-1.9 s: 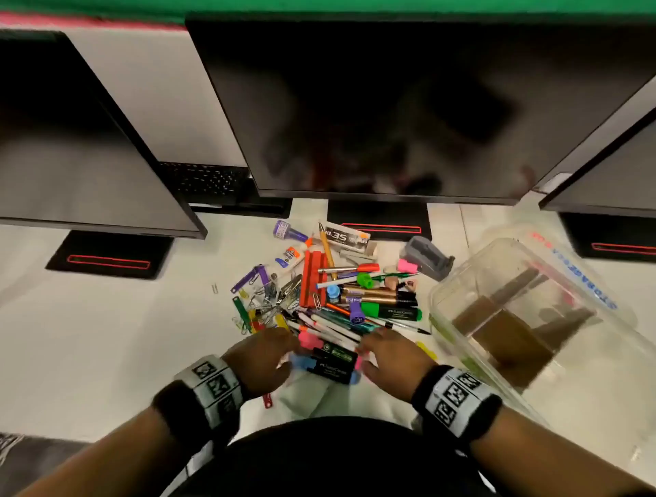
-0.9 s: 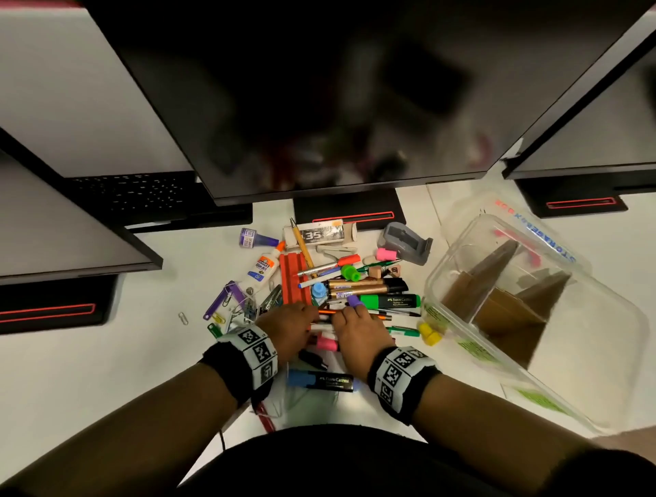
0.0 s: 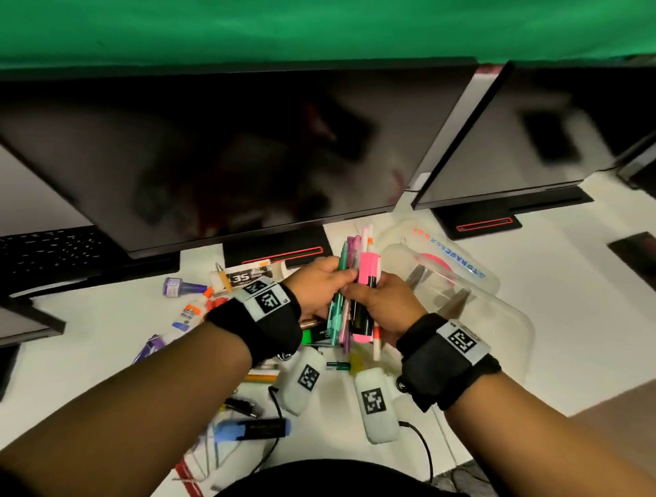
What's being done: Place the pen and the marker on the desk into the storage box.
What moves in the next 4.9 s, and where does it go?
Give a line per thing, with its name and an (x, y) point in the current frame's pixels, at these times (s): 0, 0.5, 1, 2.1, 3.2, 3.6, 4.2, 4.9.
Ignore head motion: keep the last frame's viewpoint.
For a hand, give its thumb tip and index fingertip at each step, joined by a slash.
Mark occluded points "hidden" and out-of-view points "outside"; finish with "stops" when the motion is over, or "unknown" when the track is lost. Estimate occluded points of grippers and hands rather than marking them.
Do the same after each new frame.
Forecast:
bunch of pens with pink highlighter: (356, 290) (392, 290) (369, 312) (371, 322) (361, 315) stops
bunch of white and orange pens: hidden hidden hidden hidden (279, 360) (281, 338) (294, 293) (342, 284)
left hand: (357, 270)/(361, 275) (376, 267)/(376, 274) (385, 264)/(376, 275) (299, 312)/(312, 311) (255, 365)/(264, 347) (243, 343)/(258, 326) (277, 312)/(282, 320) (301, 346)/(295, 335)
right hand: (342, 289)/(337, 285) (379, 284)/(380, 284) (373, 281)/(372, 278) (368, 279)/(365, 282) (306, 367)/(305, 348) (313, 351)/(309, 334) (295, 300)/(289, 289) (337, 277)/(334, 270)

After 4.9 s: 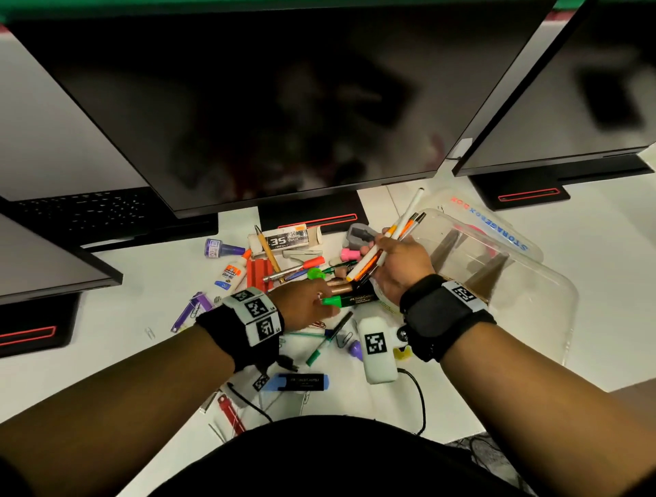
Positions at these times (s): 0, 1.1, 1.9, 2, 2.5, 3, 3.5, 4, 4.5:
bunch of white and orange pens: (385, 246) (341, 319) (353, 326) (349, 306) (416, 282) (395, 268) stops
blue highlighter: (295, 382) (295, 382) (312, 349) (314, 334) (319, 320) (328, 271) (349, 232) (416, 283) (415, 269)
left hand: (340, 307)/(332, 297) (308, 333)/(308, 333) (314, 359)/(311, 346) (309, 339)/(313, 333) (300, 319)/(308, 306) (324, 283)/(320, 275) (364, 245)/(359, 257) (417, 250)/(414, 246) (285, 333)/(295, 325)
right hand: (378, 240)/(376, 232) (341, 337)/(341, 335) (340, 337)/(350, 338) (335, 325)/(348, 330) (408, 267)/(403, 271) (412, 266)/(408, 261) (423, 259)/(414, 254) (453, 270)/(451, 273) (326, 307)/(320, 315)

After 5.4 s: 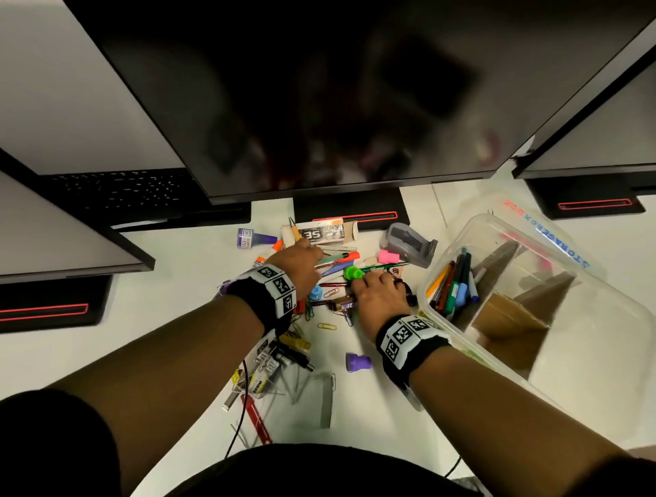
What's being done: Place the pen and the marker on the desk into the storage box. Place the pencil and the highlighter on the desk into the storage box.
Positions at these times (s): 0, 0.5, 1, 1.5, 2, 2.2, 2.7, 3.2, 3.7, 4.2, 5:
bunch of pens with red-capped white pen: (332, 260) (336, 258) (331, 272) (300, 251) (310, 204) (357, 204) (435, 252) (465, 260) (453, 285) stops
bunch of gold markers: (354, 298) (354, 296) (358, 259) (352, 263) (376, 221) (474, 226) (472, 264) (471, 274) (469, 283) (468, 292) (468, 292)
bunch of pencils and black pen: (295, 233) (295, 233) (295, 233) (295, 233) (295, 233) (295, 233) (295, 233) (295, 233) (295, 233) (309, 255) (339, 264)
left hand: (319, 268)/(323, 250) (328, 269)/(325, 265) (323, 283)/(314, 275) (294, 261)/(289, 253) (315, 218)/(305, 225) (361, 221)/(350, 226) (436, 268)/(422, 270) (466, 269)/(465, 269) (427, 271)/(449, 260) (269, 271)/(281, 272) (254, 309)/(264, 304)
right hand: (360, 299)/(356, 283) (360, 297)/(354, 284) (358, 281)/(367, 267) (366, 276)/(368, 266) (373, 234)/(382, 224) (460, 228)/(471, 229) (423, 295)/(434, 280) (467, 274)/(465, 260) (479, 273)/(475, 266) (329, 280)/(316, 269) (342, 267)/(342, 266)

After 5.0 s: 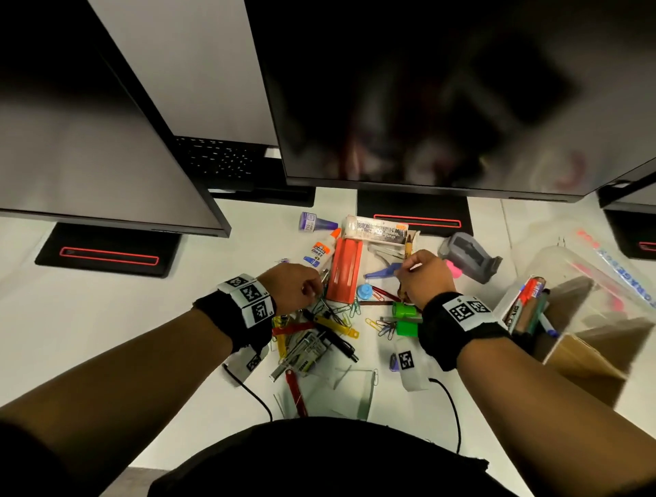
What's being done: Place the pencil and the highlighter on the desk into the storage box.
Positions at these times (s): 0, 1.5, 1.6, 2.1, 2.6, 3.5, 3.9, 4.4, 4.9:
bunch of pencils and black pen: (407, 264) (342, 337) (344, 335) (349, 325) (360, 323) (466, 311) (499, 316) (557, 333) (537, 312)
white pen: hidden (446, 355) (446, 355) (446, 355) (446, 355) (446, 355) (451, 350) (440, 330) (438, 311)
left hand: (310, 291)/(319, 288) (278, 299)/(292, 285) (286, 306)/(299, 294) (306, 327)/(319, 320) (335, 333)/(337, 324) (367, 310)/(374, 305) (407, 313)/(417, 310) (395, 326)/(399, 320) (403, 304)/(403, 305)
right hand: (401, 267)/(403, 267) (354, 354)/(372, 344) (357, 351)/(373, 344) (361, 332)/(365, 321) (359, 343)/(372, 335) (454, 312)/(450, 311) (481, 319)/(488, 331) (547, 316)/(537, 324) (545, 297)/(546, 305)

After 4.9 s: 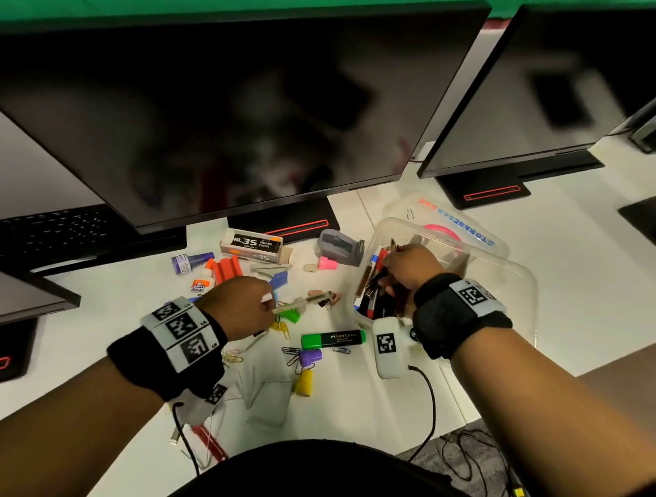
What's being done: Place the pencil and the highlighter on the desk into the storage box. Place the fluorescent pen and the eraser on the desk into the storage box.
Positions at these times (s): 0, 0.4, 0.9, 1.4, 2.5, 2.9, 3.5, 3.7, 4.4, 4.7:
white pen: (297, 303) (351, 267) (360, 271) (392, 263) (392, 263) (392, 263) (392, 263) (392, 263) hidden hidden
green highlighter: (333, 339) (333, 339) (333, 339) (333, 339) (338, 326) (317, 326) (307, 312) (313, 284) (376, 265) (376, 265)
purple stamp: (310, 357) (310, 357) (310, 357) (310, 357) (310, 357) (310, 357) (310, 357) (310, 357) (310, 357) (320, 411)
yellow stamp: (303, 382) (303, 382) (303, 382) (303, 382) (303, 382) (303, 382) (303, 382) (303, 382) (303, 382) (333, 440)
left hand: (272, 308)/(274, 309) (333, 271)/(335, 268) (380, 251)/(388, 236) (319, 251)/(337, 239) (172, 402)/(167, 355) (207, 381)/(218, 338) (205, 369)/(217, 357) (214, 354)/(226, 345) (221, 365)/(233, 352) (228, 370)/(237, 358)
right hand: (385, 261)/(383, 267) (393, 253)/(383, 257) (400, 262)/(398, 271) (378, 267)/(374, 270) (314, 361)/(295, 345) (283, 369)/(286, 334) (314, 333)/(315, 314) (315, 309)/(315, 266) (337, 308)/(327, 293) (348, 457)/(294, 432)

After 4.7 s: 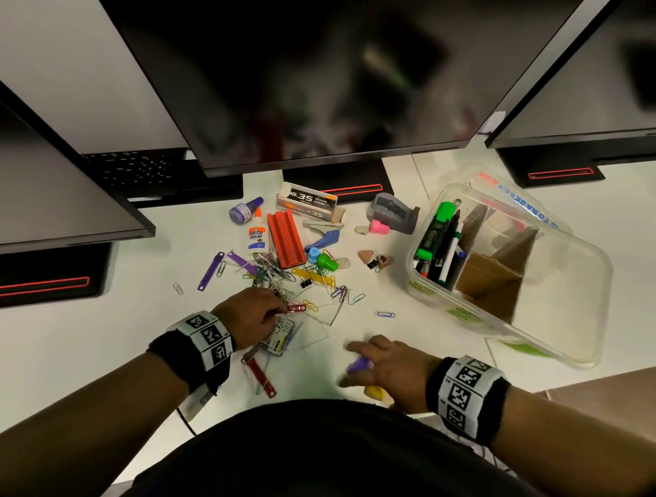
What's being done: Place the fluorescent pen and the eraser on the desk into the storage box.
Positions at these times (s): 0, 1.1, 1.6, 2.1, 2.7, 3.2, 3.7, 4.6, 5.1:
purple stamp: (360, 366) hidden hidden hidden hidden (455, 299) stops
yellow stamp: (374, 391) (449, 283) (453, 294) (448, 295) (442, 297) stops
blue stamp: (314, 255) (314, 255) (314, 255) (314, 255) (314, 255) hidden hidden (315, 247) (337, 224)
green stamp: (327, 263) (327, 263) (327, 263) (327, 263) (327, 263) (327, 263) (327, 263) (336, 270) (354, 257)
small eraser pieces: (374, 260) (377, 261) (379, 259) hidden hidden (440, 285) stops
left hand: (279, 314)/(287, 305) (357, 263)/(381, 253) (373, 267)/(382, 255) (381, 235)/(383, 215) (456, 263)/(470, 242) (343, 268)/(350, 259) (318, 225)/(323, 220) (313, 242)/(314, 235) (333, 219)/(337, 210)
right hand: (389, 408)/(339, 378) (447, 290)/(440, 277) (475, 287)/(470, 264) (476, 288)/(472, 284) (510, 289)/(503, 276) (378, 303)/(364, 297) (346, 272)/(349, 243) (352, 265)/(342, 254) (356, 262)/(357, 259)

